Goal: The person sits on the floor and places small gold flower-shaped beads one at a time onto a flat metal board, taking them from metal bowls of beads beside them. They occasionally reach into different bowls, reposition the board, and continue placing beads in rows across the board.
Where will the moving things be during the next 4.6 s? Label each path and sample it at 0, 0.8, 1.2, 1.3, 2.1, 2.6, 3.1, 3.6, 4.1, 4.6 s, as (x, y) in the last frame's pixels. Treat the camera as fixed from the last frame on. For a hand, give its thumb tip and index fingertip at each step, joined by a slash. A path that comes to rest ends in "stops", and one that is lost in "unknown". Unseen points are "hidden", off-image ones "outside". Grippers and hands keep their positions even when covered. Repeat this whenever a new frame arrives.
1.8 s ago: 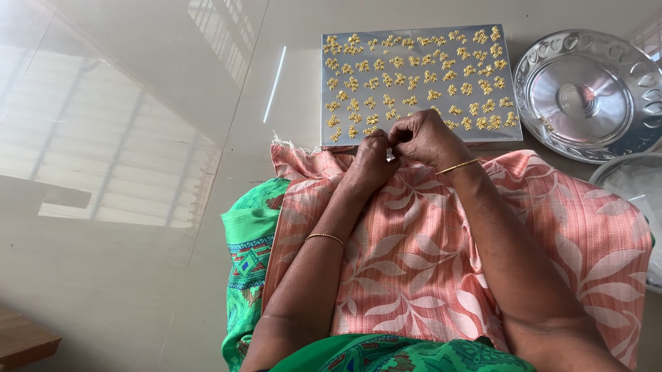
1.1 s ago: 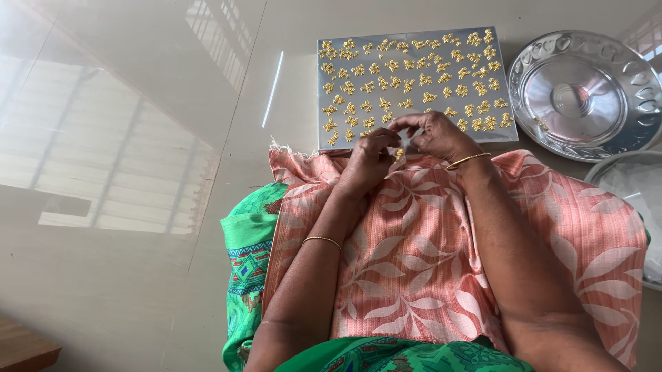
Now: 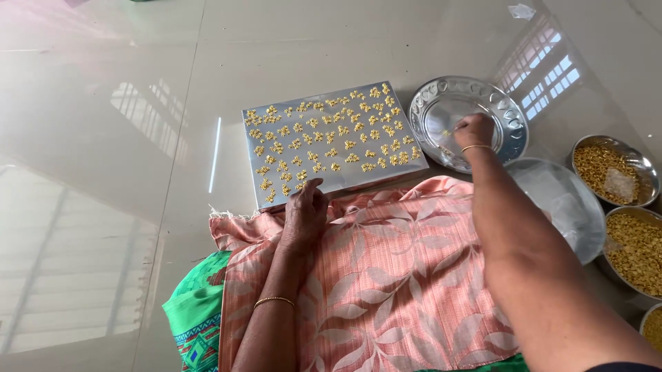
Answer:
small clear plastic pouch: hidden hidden hidden hidden hidden hidden hidden (442, 145) (339, 179) (336, 197)
left hand: (323, 194)/(322, 180) (326, 198)/(325, 185) (340, 211)/(336, 208) (341, 217)/(337, 214) (338, 218)/(335, 214) (341, 218)/(337, 215) (340, 219)/(336, 216) (347, 223)/(346, 208) (326, 189)/(328, 190) (320, 184)/(324, 188)
right hand: (460, 121)/(459, 121) (490, 119)/(483, 111) (510, 177)/(527, 173) (503, 182)/(517, 177) (498, 190)/(501, 191) (506, 192)/(512, 191) (516, 177)/(518, 179) (467, 138)/(472, 132) (356, 167)/(351, 159) (345, 189)/(346, 191)

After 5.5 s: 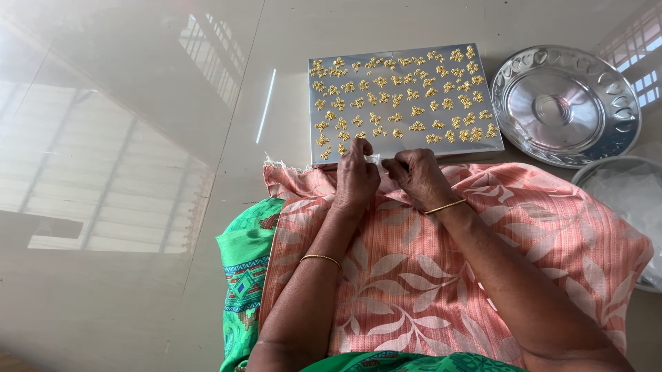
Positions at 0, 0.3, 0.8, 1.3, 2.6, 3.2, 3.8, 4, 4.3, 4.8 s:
small clear plastic pouch: (381, 167) (397, 172) (398, 172) (392, 172) (396, 170) (394, 170) (391, 171) (388, 175) (391, 173) (398, 175)
left hand: (368, 162)/(369, 149) (380, 171)/(386, 160) (383, 169)/(382, 164) (378, 170)/(384, 160) (380, 170)/(381, 165) (378, 170)/(379, 165) (376, 172)/(378, 165) (376, 173)/(379, 165) (374, 173)/(377, 168) (382, 190)/(382, 186)
right hand: (384, 163)/(398, 173) (403, 147)/(414, 153) (438, 137)/(433, 131) (424, 144)/(414, 150) (411, 146)/(407, 146) (401, 147)/(404, 146) (396, 144)/(393, 140) (391, 160)/(383, 156) (415, 139)/(411, 135) (410, 150)/(412, 149)

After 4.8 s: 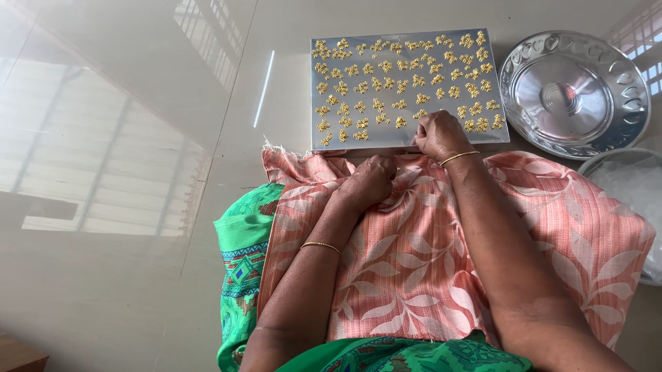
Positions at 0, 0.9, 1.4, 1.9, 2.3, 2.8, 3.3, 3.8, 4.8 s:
small clear plastic pouch: (405, 162) (400, 165) (390, 153) (385, 163) (388, 157) (390, 155) (387, 160) (389, 156) (530, 127)
left hand: (389, 177)/(389, 173) (400, 201)/(390, 185) (377, 157)/(382, 152) (372, 162)/(379, 152) (373, 162)/(379, 153) (373, 162)/(379, 151) (376, 153)/(380, 147) (372, 143)/(370, 132) (376, 146)/(372, 147)
right hand: (418, 137)/(421, 136) (413, 147)/(408, 147) (404, 156)/(404, 153) (389, 143)/(387, 139) (461, 109)/(457, 106) (448, 114)/(450, 117) (393, 145)/(393, 140) (403, 144)/(400, 136) (539, 114)/(539, 110)

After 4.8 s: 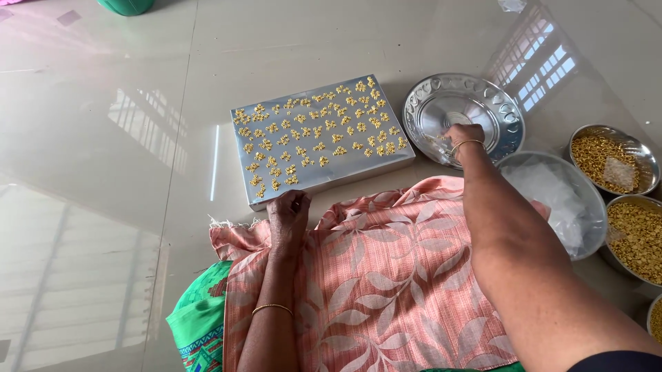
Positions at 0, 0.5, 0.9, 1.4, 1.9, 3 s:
small clear plastic pouch: hidden hidden hidden hidden (503, 145) (324, 200)
left hand: (308, 195)/(306, 196) (316, 200)/(313, 199) (343, 225)/(338, 225) (340, 222)/(331, 224) (332, 217)/(327, 217) (315, 199)/(315, 206)
right hand: (445, 135)/(444, 132) (484, 120)/(477, 112) (526, 178)/(543, 166) (517, 193)/(531, 182) (518, 148)/(516, 147) (331, 185)/(335, 187)

